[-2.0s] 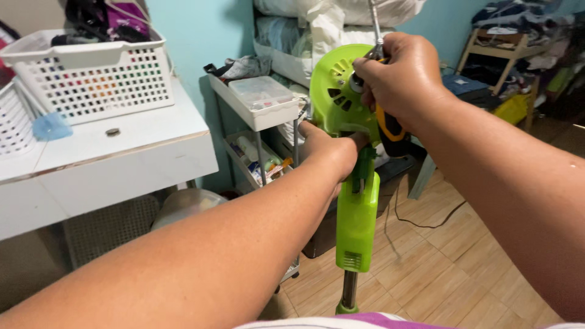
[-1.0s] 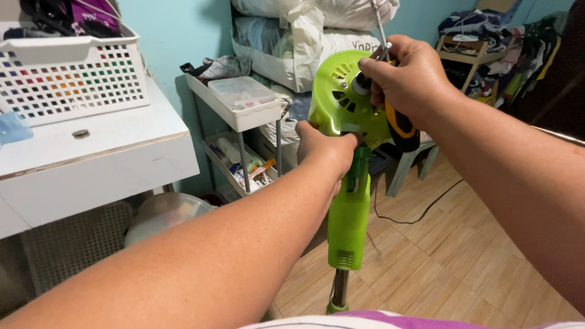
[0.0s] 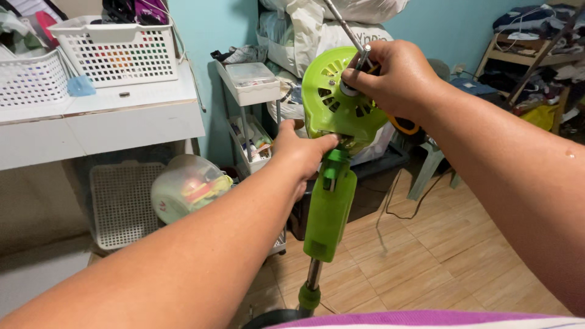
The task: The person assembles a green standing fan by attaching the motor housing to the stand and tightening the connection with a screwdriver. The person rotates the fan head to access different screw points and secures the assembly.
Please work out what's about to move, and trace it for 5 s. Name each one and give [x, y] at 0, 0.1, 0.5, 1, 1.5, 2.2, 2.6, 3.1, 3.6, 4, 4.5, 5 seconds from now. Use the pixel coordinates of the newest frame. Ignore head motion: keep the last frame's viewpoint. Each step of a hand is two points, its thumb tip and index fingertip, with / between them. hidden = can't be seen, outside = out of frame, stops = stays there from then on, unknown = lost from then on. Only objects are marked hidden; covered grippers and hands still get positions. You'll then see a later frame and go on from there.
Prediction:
green standing fan: [332, 187] [334, 189] [338, 203] [334, 217] [320, 245] [309, 263] [291, 289] [280, 278] stops
black and yellow screwdriver: [373, 68] [374, 68] [373, 75] [379, 92] [345, 123] [313, 201] [290, 294] outside outside outside outside outside
small metal bolt: [327, 184] [327, 184] [327, 184] [327, 184] [327, 184] [327, 184] [327, 184] [327, 184] [327, 184] [327, 184] [327, 184] outside
left hand: [336, 139]/[295, 122] [339, 143]/[297, 130] [358, 184]/[319, 163] [351, 186]/[338, 169] [337, 213]/[316, 187] [313, 229]/[288, 208] [292, 277]/[278, 247] outside/[221, 314] outside outside outside outside
right hand: [344, 77]/[353, 76] [347, 78]/[355, 76] [342, 80]/[352, 81] [341, 96]/[356, 98] [305, 118]/[319, 110] [276, 200]/[286, 190] [247, 305]/[252, 227] outside/[281, 295] outside outside outside outside

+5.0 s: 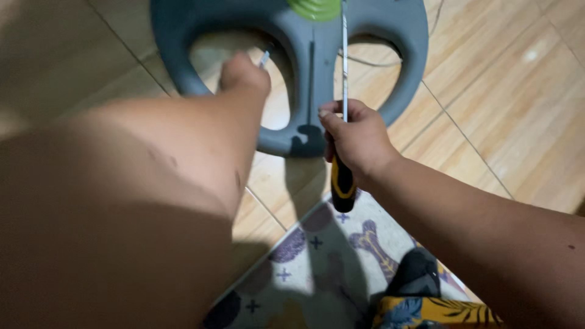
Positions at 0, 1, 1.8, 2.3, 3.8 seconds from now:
black and yellow screwdriver: [345, 114] [454, 205] hidden hidden hidden
left hand: [259, 72]/[247, 66] [360, 147]/[347, 139] unknown
right hand: [322, 113]/[322, 116] [372, 237]/[376, 168] unknown

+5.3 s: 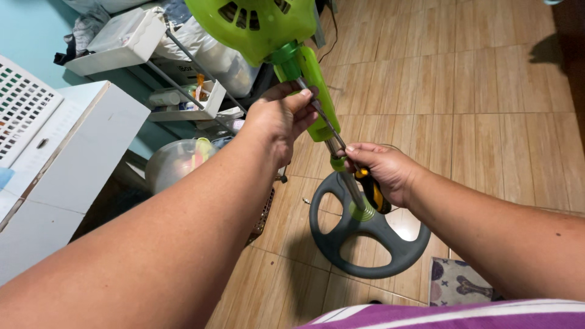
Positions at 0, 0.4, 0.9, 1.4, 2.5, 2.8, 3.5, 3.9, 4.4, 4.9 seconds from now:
right hand: [347, 149]/[338, 155] [342, 159]/[335, 163] [347, 155]/[339, 161] [345, 153]/[337, 163] [344, 149]/[338, 160] [346, 146]/[346, 154] [341, 137]/[342, 146] [338, 134]/[338, 145] [337, 127]/[337, 135] [333, 122]/[332, 134]

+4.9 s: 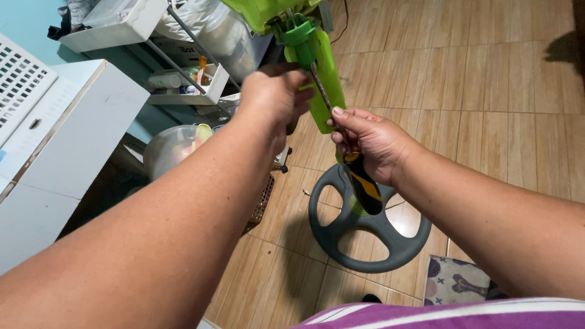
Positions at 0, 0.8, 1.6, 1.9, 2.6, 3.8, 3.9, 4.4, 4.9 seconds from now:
green standing fan: [324, 93] [327, 86] [320, 77] [305, 77] [291, 72] [288, 73] [287, 73] [286, 73] [282, 72]
black and yellow screwdriver: [346, 142] [344, 141] [350, 140] [341, 137] [323, 122] [317, 133] [313, 137] [309, 136] [302, 139]
left hand: [300, 72]/[305, 73] [294, 16]/outside outside/[233, 21] outside outside outside outside outside outside
right hand: [336, 110]/[334, 123] [335, 112]/[335, 126] [338, 110]/[338, 126] [332, 107]/[333, 122] [321, 101]/[323, 117] [318, 108]/[315, 125] [315, 111]/[310, 130] [308, 106]/[308, 126] [300, 104]/[300, 128]

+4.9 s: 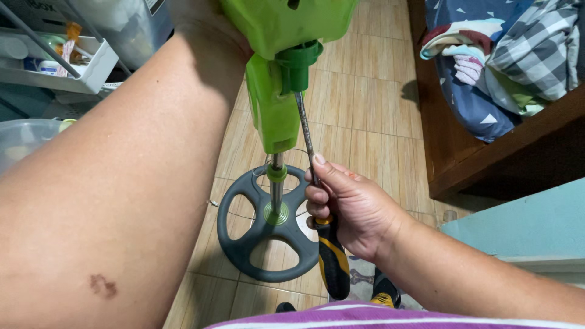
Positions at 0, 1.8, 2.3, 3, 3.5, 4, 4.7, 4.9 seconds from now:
green standing fan: [276, 110] hidden hidden [311, 152] [262, 220] [186, 250] [117, 192] [95, 197]
black and yellow screwdriver: [317, 192] [313, 174] [331, 167] [376, 209] [343, 279] [279, 281] [203, 230] [180, 226]
right hand: [318, 154]/[312, 178] [318, 148]/[310, 167] [333, 145]/[329, 161] [357, 187]/[367, 203] [314, 268]/[332, 279] [242, 265]/[267, 275] [160, 220]/[187, 231] [130, 218]/[158, 228]

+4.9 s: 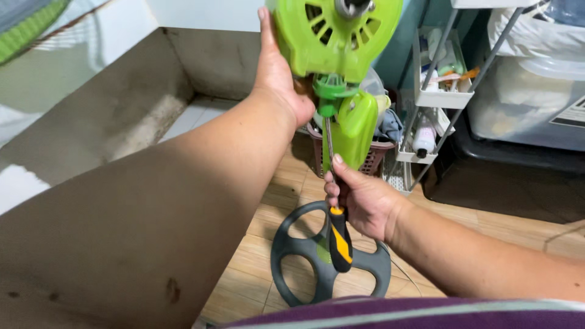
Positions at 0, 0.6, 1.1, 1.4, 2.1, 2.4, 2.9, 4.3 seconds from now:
green standing fan: [347, 133] [356, 120] [332, 107] [310, 96] [284, 59] [285, 55] [281, 53] [268, 53]
black and yellow screwdriver: [334, 192] [358, 172] [331, 156] [310, 148] [287, 110] [287, 107] [291, 94] [279, 97]
left hand: [257, 7]/[316, 17] [273, 17]/[338, 24] [302, 42]/[289, 68] [273, 37]/[271, 58] outside/[237, 25] outside/[246, 24] outside/[225, 15] outside/[215, 12]
right hand: [335, 157]/[331, 177] [342, 148]/[346, 167] [315, 131]/[321, 145] [293, 121]/[301, 138] [267, 82]/[278, 101] [266, 80]/[278, 100] [268, 68]/[281, 88] [256, 72]/[265, 86]

